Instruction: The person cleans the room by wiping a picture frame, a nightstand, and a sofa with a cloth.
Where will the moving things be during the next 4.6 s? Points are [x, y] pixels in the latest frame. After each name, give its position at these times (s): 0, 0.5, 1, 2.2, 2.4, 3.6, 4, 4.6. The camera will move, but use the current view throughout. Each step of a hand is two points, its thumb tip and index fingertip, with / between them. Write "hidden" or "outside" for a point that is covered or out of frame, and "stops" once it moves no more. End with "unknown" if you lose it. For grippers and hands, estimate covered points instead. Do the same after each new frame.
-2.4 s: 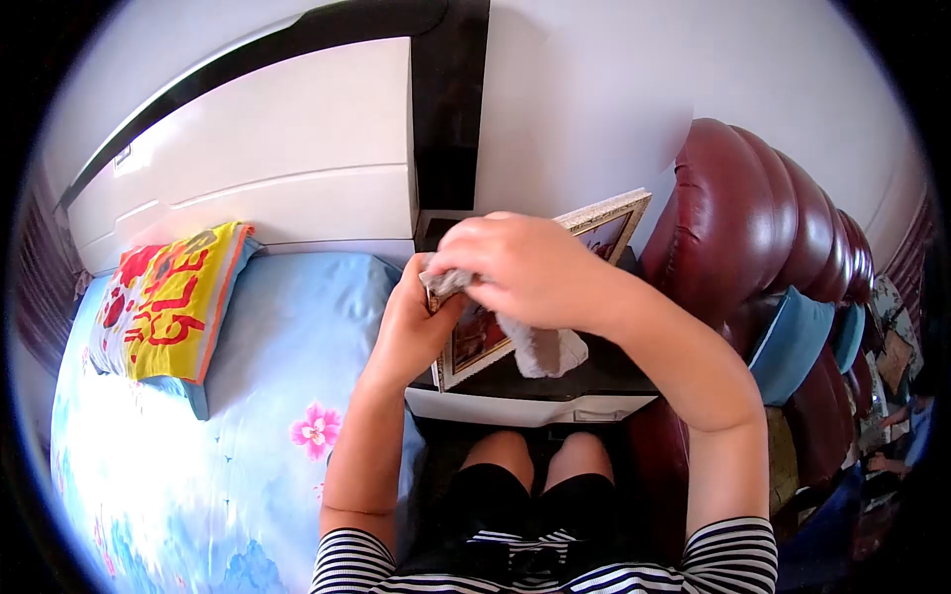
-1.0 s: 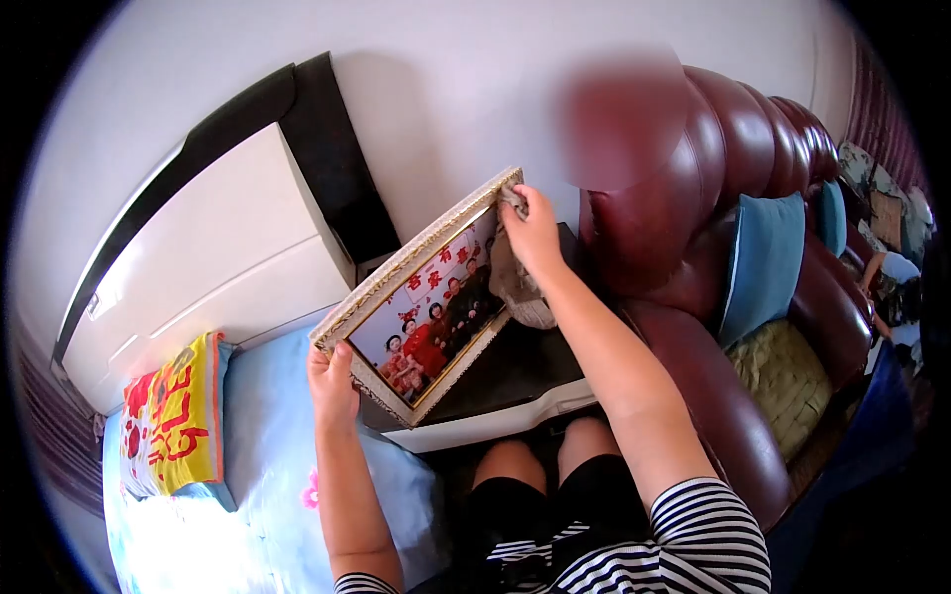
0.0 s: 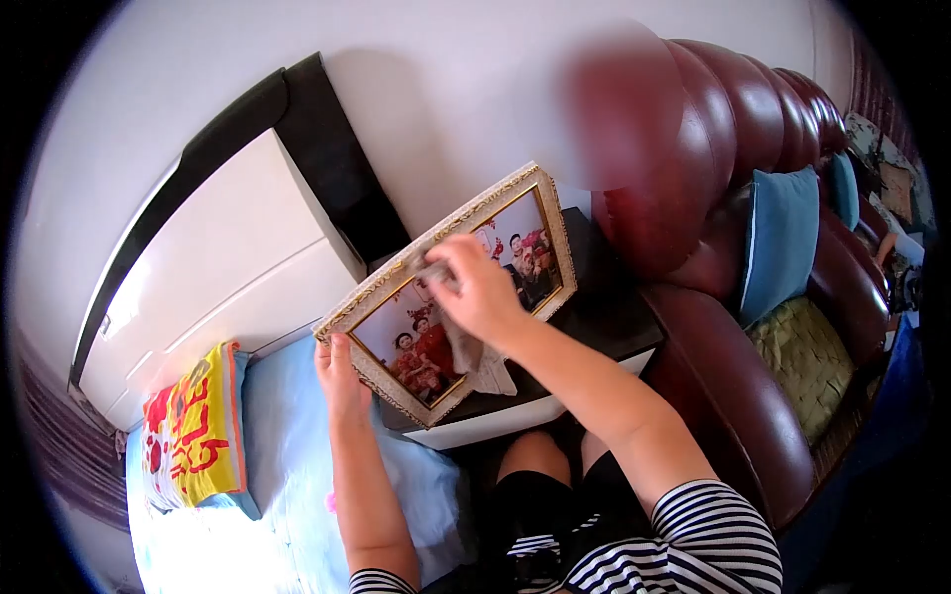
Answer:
gray cleaning cloth: [464, 327] [526, 254] [389, 339] [496, 351] [492, 355] [511, 365] [498, 370] [554, 311]
left hand: [333, 333]/[338, 317] [334, 337]/[343, 314] [328, 325]/[336, 307] [343, 360]/[336, 340] [415, 401]/[393, 376] [490, 360]/[486, 343] [478, 362]/[479, 349] [330, 380]/[322, 362]
right hand: [434, 281]/[437, 256] [516, 197]/[528, 184] [387, 335]/[378, 310] [505, 298]/[485, 293] [506, 304]/[485, 298] [523, 319]/[507, 313] [510, 361]/[506, 338] [544, 227]/[551, 209]

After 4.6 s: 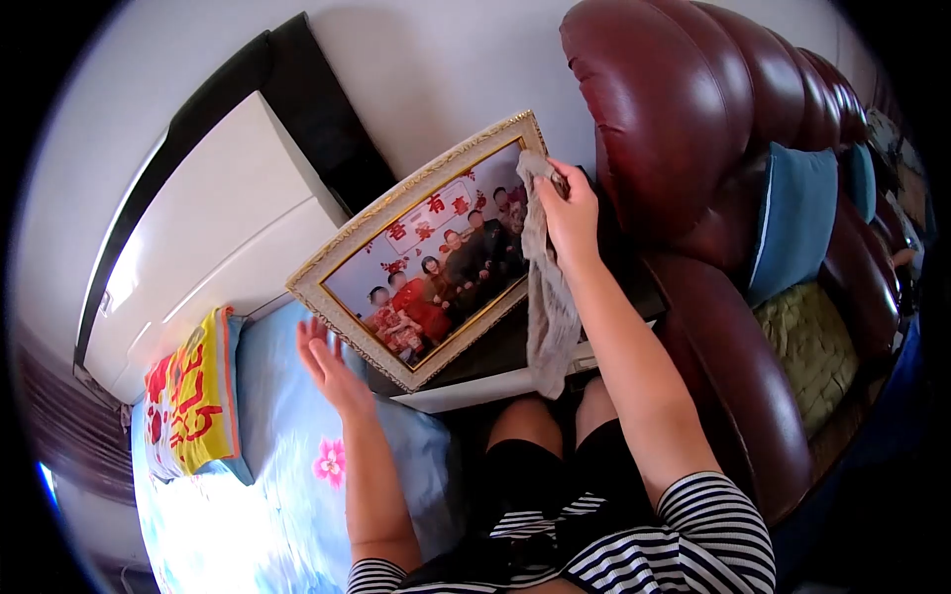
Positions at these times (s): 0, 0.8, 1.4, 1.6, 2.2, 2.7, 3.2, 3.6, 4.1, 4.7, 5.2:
ornate framed family photo: [431, 258] [424, 266] [438, 269] [436, 269] [445, 271] [458, 271] [461, 269] [466, 269] [466, 259] [277, 204] [258, 253]
gray cleaning cloth: [547, 275] [409, 316] [394, 317] [409, 337] [404, 357] [476, 360] [531, 362] [607, 340] [653, 271] [625, 301] [622, 308]
left hand: [309, 344]/[303, 326] [318, 326]/[345, 303] [323, 317]/[354, 296] [323, 316]/[356, 297] [329, 313]/[367, 293] [356, 315]/[379, 306] [357, 306]/[377, 303] [357, 311]/[378, 311] [343, 313]/[362, 308] [201, 327]/[217, 302] [272, 339]/[287, 322]
right hand: [539, 183]/[547, 165] [372, 305]/[357, 280] [345, 295]/[323, 276] [359, 328]/[341, 316] [367, 338]/[346, 329] [426, 392]/[409, 387] [520, 355]/[504, 341] [619, 302]/[606, 289] [644, 221]/[642, 200] [613, 271]/[610, 256] [611, 271]/[614, 254]

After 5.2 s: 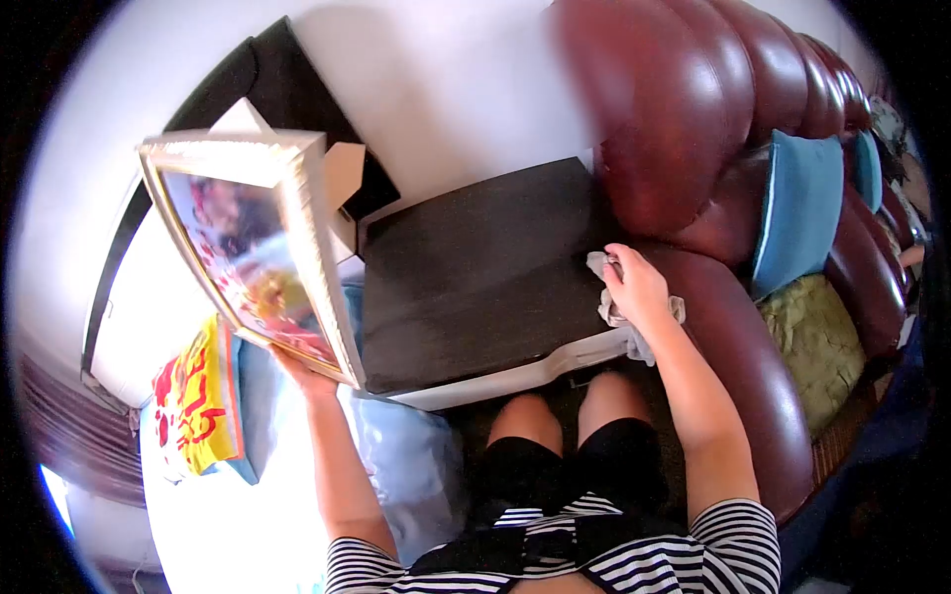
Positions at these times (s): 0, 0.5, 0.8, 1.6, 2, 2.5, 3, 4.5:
ornate framed family photo: [250, 260] [212, 374] [212, 424] [216, 430] [218, 419] [234, 423] [225, 442] [225, 440]
gray cleaning cloth: [621, 304] [620, 302] [615, 304] [575, 263] [387, 326] [560, 244] [534, 258] [391, 229]
left hand: [269, 342]/[284, 325] [304, 368]/[303, 370] [308, 369]/[307, 376] [301, 387]/[300, 389] stops
right hand: [609, 266]/[612, 248] [627, 295]/[630, 257] [632, 294]/[636, 273] [555, 265]/[554, 236] [391, 331]/[374, 314] [582, 239]/[579, 209] [520, 204]/[519, 199] [386, 239]/[384, 228]

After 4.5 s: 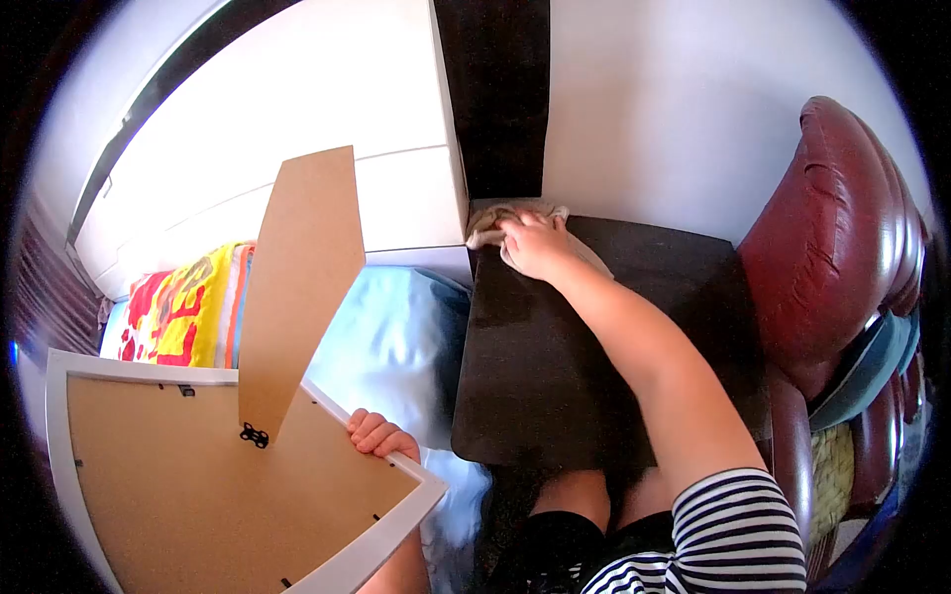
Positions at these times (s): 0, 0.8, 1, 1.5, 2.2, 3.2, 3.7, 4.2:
ornate framed family photo: [215, 483] [218, 473] [219, 482] [218, 492] [227, 501] [217, 507] [210, 464] [211, 448]
gray cleaning cloth: [517, 233] [731, 253] [707, 251] [537, 236] [651, 256] [517, 242] [504, 350] [519, 435]
right hand: [508, 244]/[504, 226] [718, 251]/[724, 233] [676, 245]/[685, 231] [508, 243]/[506, 222] [651, 281]/[655, 254] [490, 269]/[483, 251] [487, 392]/[467, 372] [523, 485]/[495, 472]

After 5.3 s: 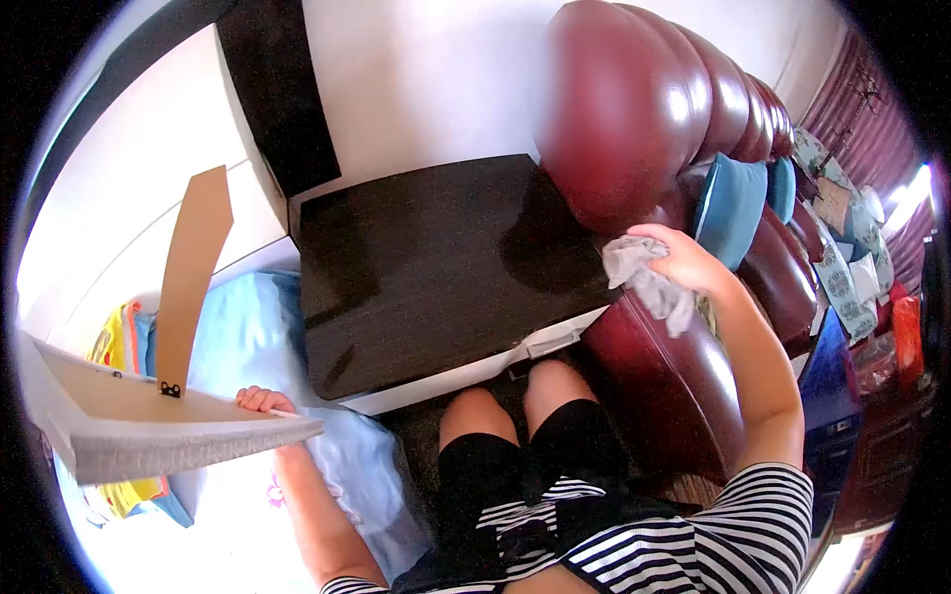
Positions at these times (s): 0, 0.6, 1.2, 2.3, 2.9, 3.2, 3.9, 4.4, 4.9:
ornate framed family photo: [156, 408] [153, 415] [150, 426] [148, 458] [158, 431] [157, 425] [155, 380] [170, 333] [172, 317]
gray cleaning cloth: [645, 276] [518, 270] [376, 279] [345, 239] [514, 183] [532, 202] [588, 276] [676, 313] [552, 273]
left hand: [236, 399]/[239, 406] [237, 400]/[240, 409] [236, 409]/[238, 415] [238, 405]/[240, 410] [236, 403]/[241, 409] [238, 402]/[239, 408] [233, 407]/[242, 409] [221, 414]/[226, 400] [224, 402]/[234, 397]
right hand: [654, 269]/[631, 231] [519, 303]/[506, 261] [363, 282]/[351, 268] [328, 241]/[322, 231] [503, 167]/[514, 153] [525, 187]/[538, 178] [582, 261]/[593, 247] [654, 305]/[647, 283] [535, 270]/[531, 256]

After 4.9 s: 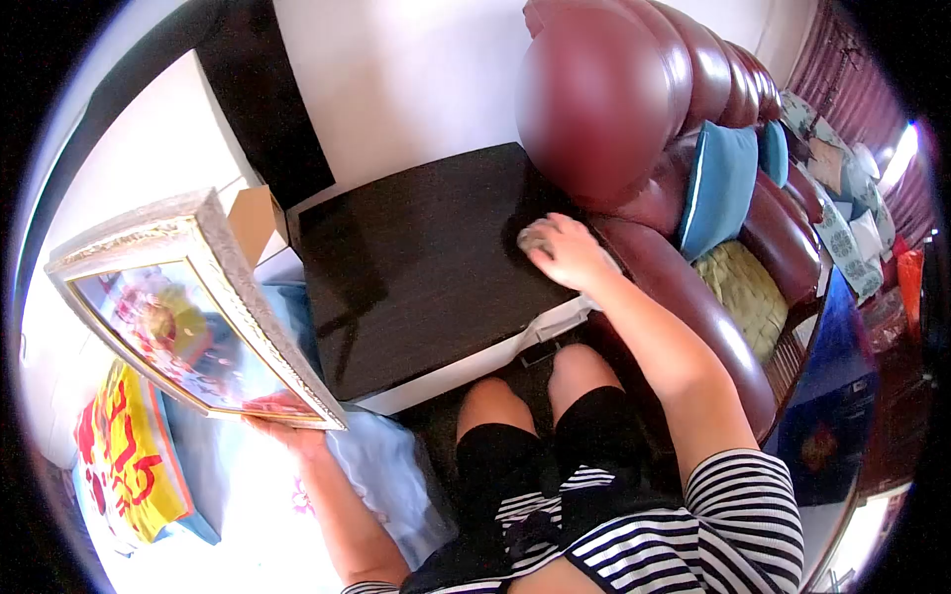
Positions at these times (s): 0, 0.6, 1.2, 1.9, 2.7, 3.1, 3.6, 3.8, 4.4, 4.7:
ornate framed family photo: [186, 334] [186, 341] [182, 344] [177, 418] [168, 439] [163, 417] [185, 334] [247, 246] [404, 183] [403, 180]
gray cleaning cloth: [553, 252] [522, 274] [381, 340] [519, 158] [335, 249] [404, 329] [577, 228] stops
left hand: [244, 411]/[254, 405] [242, 423]/[247, 407] [238, 420]/[243, 405] [251, 414]/[257, 413] [254, 408]/[254, 409] [253, 410]/[255, 412] [232, 407]/[239, 387] [216, 354]/[240, 343] [284, 222]/[303, 218] [288, 216]/[303, 214]
right hand: [536, 251]/[531, 238] [506, 267]/[496, 257] [363, 361]/[350, 343] [512, 152]/[519, 145] [326, 266]/[313, 254] [407, 358]/[378, 349] [587, 244]/[578, 225] stops

